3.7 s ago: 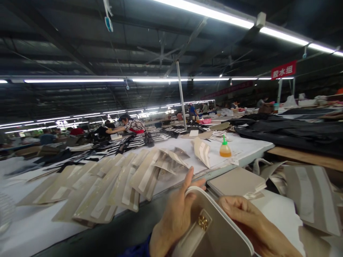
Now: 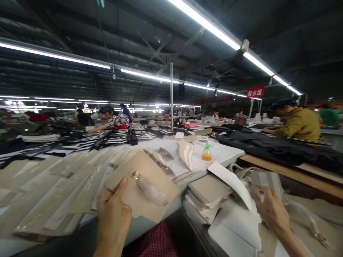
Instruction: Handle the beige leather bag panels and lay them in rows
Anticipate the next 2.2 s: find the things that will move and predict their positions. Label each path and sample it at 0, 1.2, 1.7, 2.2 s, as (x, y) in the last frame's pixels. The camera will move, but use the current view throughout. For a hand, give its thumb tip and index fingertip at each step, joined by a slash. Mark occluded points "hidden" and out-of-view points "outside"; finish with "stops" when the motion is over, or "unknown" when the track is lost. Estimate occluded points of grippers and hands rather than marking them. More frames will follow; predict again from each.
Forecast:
beige panel with handle and gold clasps: (145, 187) (149, 191) (152, 198) (150, 201)
left hand: (130, 178)/(123, 184) (127, 179)/(122, 171) (131, 185)/(127, 176) (134, 186)/(127, 179)

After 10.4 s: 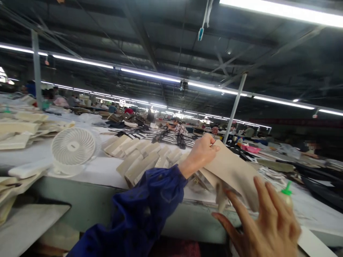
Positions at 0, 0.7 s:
beige leather panel with backing strips: (235, 171) (236, 197)
left hand: (219, 148)/(215, 146) (204, 149)/(206, 154)
right hand: (224, 204)/(228, 190) (250, 181)/(248, 186)

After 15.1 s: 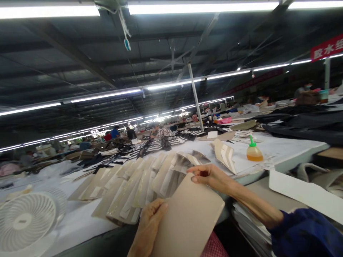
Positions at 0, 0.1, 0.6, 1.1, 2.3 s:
beige leather panel with backing strips: (188, 218) (187, 218) (187, 215) (183, 215) (181, 210)
left hand: (170, 201)/(170, 214) (169, 202)/(168, 215) (164, 205)/(166, 220) (160, 211)/(165, 222) (161, 210)/(169, 219)
right hand: (190, 179)/(189, 175) (191, 180)/(188, 174) (193, 179)/(187, 173) (202, 186)/(189, 178) (181, 177)/(191, 186)

